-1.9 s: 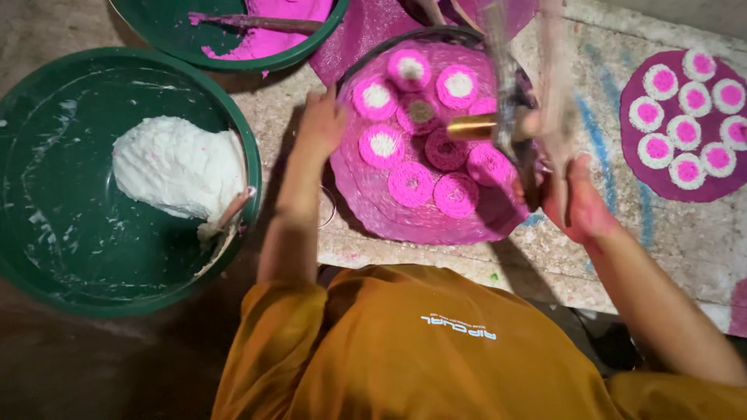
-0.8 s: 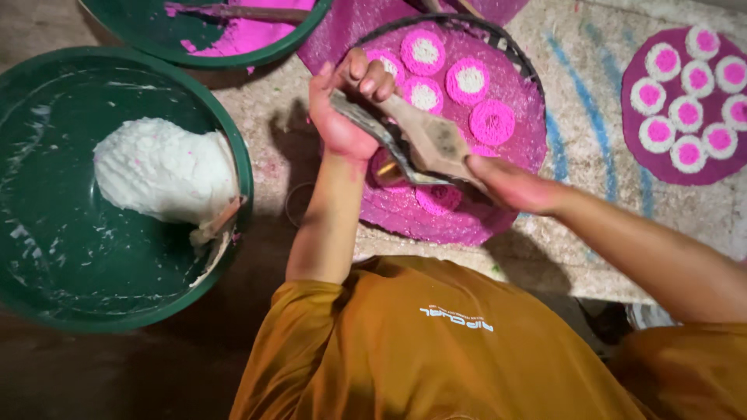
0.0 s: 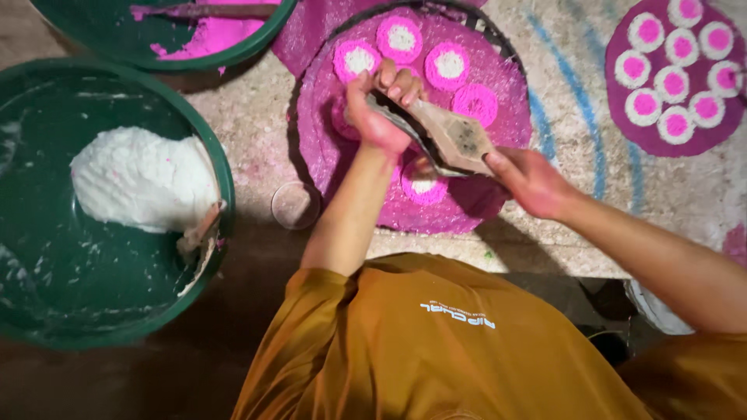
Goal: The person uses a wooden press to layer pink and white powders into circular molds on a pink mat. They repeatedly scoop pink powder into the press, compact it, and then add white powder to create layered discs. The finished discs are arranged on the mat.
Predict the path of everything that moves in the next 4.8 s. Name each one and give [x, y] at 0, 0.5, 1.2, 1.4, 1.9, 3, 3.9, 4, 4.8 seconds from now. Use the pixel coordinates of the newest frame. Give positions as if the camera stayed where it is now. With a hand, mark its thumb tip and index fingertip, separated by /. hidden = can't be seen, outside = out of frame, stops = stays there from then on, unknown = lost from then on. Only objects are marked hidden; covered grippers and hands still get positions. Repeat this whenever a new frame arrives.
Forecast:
wooden press with brass nozzle and dark edges: [453, 139] [445, 105] [494, 123] [493, 123] [508, 100] [549, 49] [529, 54] stops
round pink mat with white-centered pink discs: [413, 121] [413, 121] [413, 121] [413, 121] [413, 121] [413, 121] [411, 131] [409, 129] [460, 129]
left hand: [364, 70]/[384, 87] [367, 29]/[379, 48] [422, 50]/[431, 65] [429, 51]/[437, 68] [447, 15]/[455, 32] [325, 120]/[322, 103] [312, 102]/[306, 100] [320, 108]/[310, 94] [404, 83]/[419, 48]
right hand: [495, 156]/[492, 169] [486, 121]/[483, 133] [534, 141]/[532, 160] [531, 142]/[525, 158] [547, 119]/[536, 152] [548, 81]/[581, 84] [492, 86]/[499, 80] [491, 87]/[499, 82] [579, 100]/[577, 97]

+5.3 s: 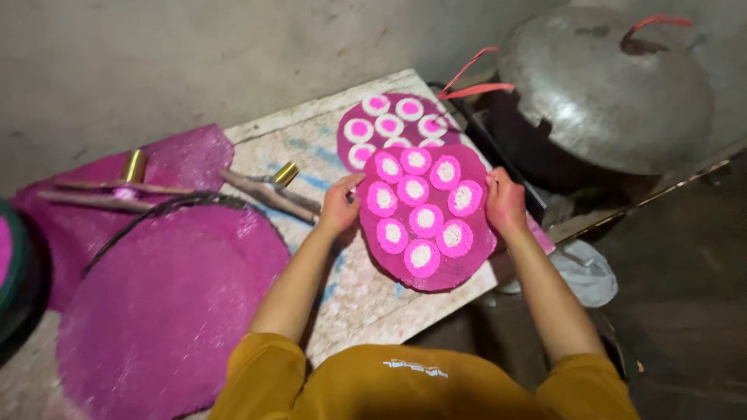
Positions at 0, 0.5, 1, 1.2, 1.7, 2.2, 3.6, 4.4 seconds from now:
pink-stained wooden press with brass nozzle: [123, 194] [123, 194] [123, 194] [123, 194] [99, 194] [82, 145] [123, 354] [122, 345]
round pink mat with white-centered pink discs: [425, 215] [442, 191] [419, 213] stops
small plastic ring mold: hidden hidden hidden outside [97, 387] [184, 354] stops
left hand: [354, 198]/[363, 175] [251, 247]/[242, 225] outside outside [72, 393]/[51, 391] [116, 356]/[110, 350] outside/[20, 360] outside/[36, 355]
right hand: [488, 175]/[488, 176] [459, 202]/[464, 188] [235, 229]/[223, 217] [163, 213]/[153, 202] [130, 204]/[135, 178] [112, 167]/[119, 139] [173, 329]/[222, 355] [146, 340]/[196, 326]

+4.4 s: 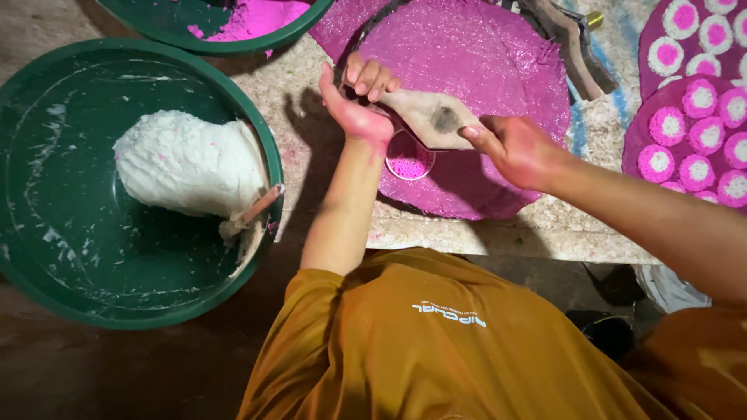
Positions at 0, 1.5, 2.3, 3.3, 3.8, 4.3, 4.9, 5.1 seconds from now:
pink-stained wooden press with brass nozzle: [434, 120] [576, 93] outside outside outside outside outside [10, 7]
small plastic ring mold: [409, 155] [405, 106] [358, 93] stops
long wooden spatula with pink-coated tip: outside outside outside outside outside [255, 24] outside outside
left hand: [322, 63]/[351, 81] [426, 142]/[393, 63] [413, 419]/[408, 390] [21, 182]/[22, 168] outside outside outside [44, 23]/outside
right hand: [465, 130]/[479, 141] [591, 134]/[559, 149] outside/[507, 380] outside outside [225, 45]/[179, 14] outside outside

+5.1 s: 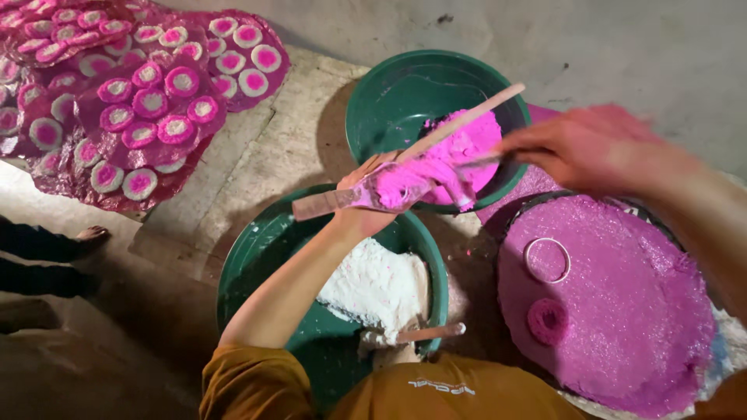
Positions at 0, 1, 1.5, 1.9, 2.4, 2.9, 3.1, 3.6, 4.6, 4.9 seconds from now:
pink-stained wooden press with brass nozzle: [403, 177] [401, 187] [386, 158] [382, 150] [391, 171] [386, 195] [407, 197] [390, 166] [379, 165] [377, 142]
long wooden spatula with pink-coated tip: [484, 159] [499, 189] [429, 166] [443, 176] [475, 196] [529, 214] [530, 198] [446, 178] [488, 113] [474, 132]
left hand: [419, 189]/[410, 161] [411, 208]/[398, 160] [392, 164]/[377, 134] [396, 160]/[383, 137] [399, 179]/[370, 141] [399, 218]/[393, 197] [412, 213]/[407, 185] [404, 178]/[379, 140] [367, 208]/[378, 189] [376, 195]/[388, 165]
right hand: [519, 162]/[492, 149] [502, 213]/[482, 201] [479, 217]/[454, 168] [471, 209]/[463, 180] [507, 211]/[495, 200] [513, 235]/[509, 228] [485, 225]/[475, 213] [486, 211]/[469, 175] [537, 131]/[517, 103] [500, 149]/[488, 122]

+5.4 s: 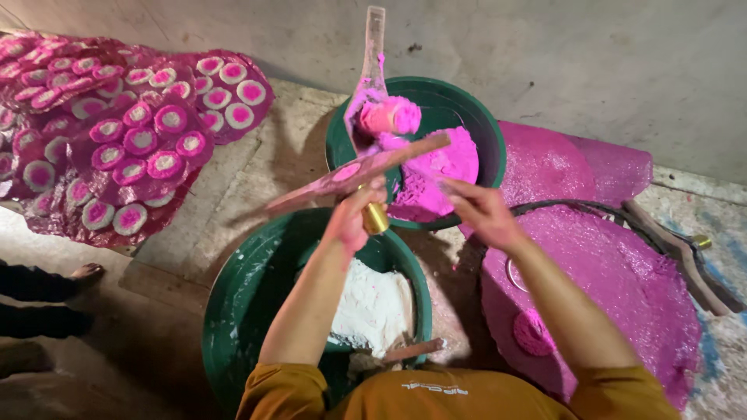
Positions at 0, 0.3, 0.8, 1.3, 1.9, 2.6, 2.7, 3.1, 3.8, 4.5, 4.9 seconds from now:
pink-stained wooden press with brass nozzle: [364, 154] [379, 185] [390, 170] [380, 164] [435, 221] [541, 396] [596, 392] [733, 361] outside outside outside
small plastic ring mold: [525, 272] [525, 272] [525, 272] [525, 272] [525, 272] [525, 272] [525, 272] [543, 271] [605, 325] [630, 337] [666, 351]
long wooden spatula with pink-coated tip: [434, 177] [480, 179] [462, 165] [487, 149] [421, 182] [421, 182] [421, 182] [421, 182] [421, 182] hidden hidden
left hand: [377, 195]/[375, 176] [387, 202]/[377, 162] [414, 192]/[372, 144] [397, 193]/[362, 141] [406, 275]/[433, 255] outside/[562, 400] outside/[598, 400] [639, 303]/[649, 262] [569, 345]/[542, 308] [616, 367]/[607, 305] [654, 359]/[607, 280]
right hand: [457, 197]/[446, 177] [506, 193]/[485, 179] [477, 185]/[471, 165] [481, 161]/[459, 138] [488, 185]/[475, 128] outside/[595, 399] outside/[722, 399] outside/[709, 377] outside outside outside/[743, 386]

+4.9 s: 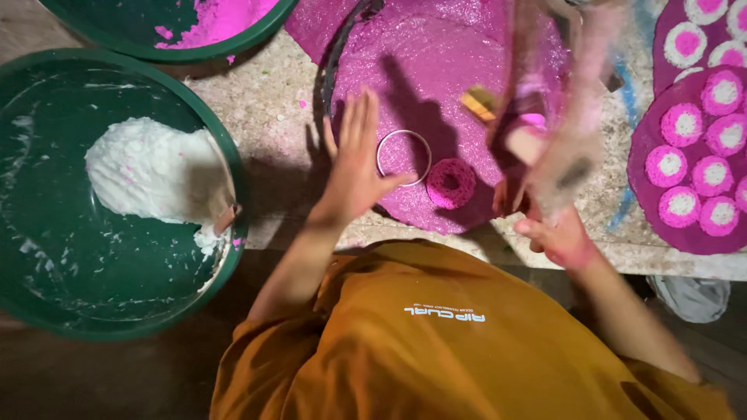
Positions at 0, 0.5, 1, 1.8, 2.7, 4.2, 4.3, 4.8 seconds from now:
pink-stained wooden press with brass nozzle: [543, 142] [462, 142] [424, 142] [423, 144] [544, 115] [443, 143] [435, 131] [403, 126]
small plastic ring mold: [403, 157] [403, 157] [403, 157] [403, 157] [408, 170] [386, 152] stops
left hand: [421, 172]/[369, 88] [344, 99]/[358, 75] [298, 91]/[317, 92] [311, 84]/[328, 88] [415, 202]/[401, 123] [304, 79]/[369, 48] [293, 61]/[346, 58] [276, 77]/[310, 91]
right hand: [510, 218]/[515, 176] [521, 158]/[500, 197] [467, 156]/[482, 209] [463, 161]/[480, 204] [562, 176]/[536, 160] [493, 154]/[478, 194] [479, 141]/[475, 186] [436, 141]/[465, 175]

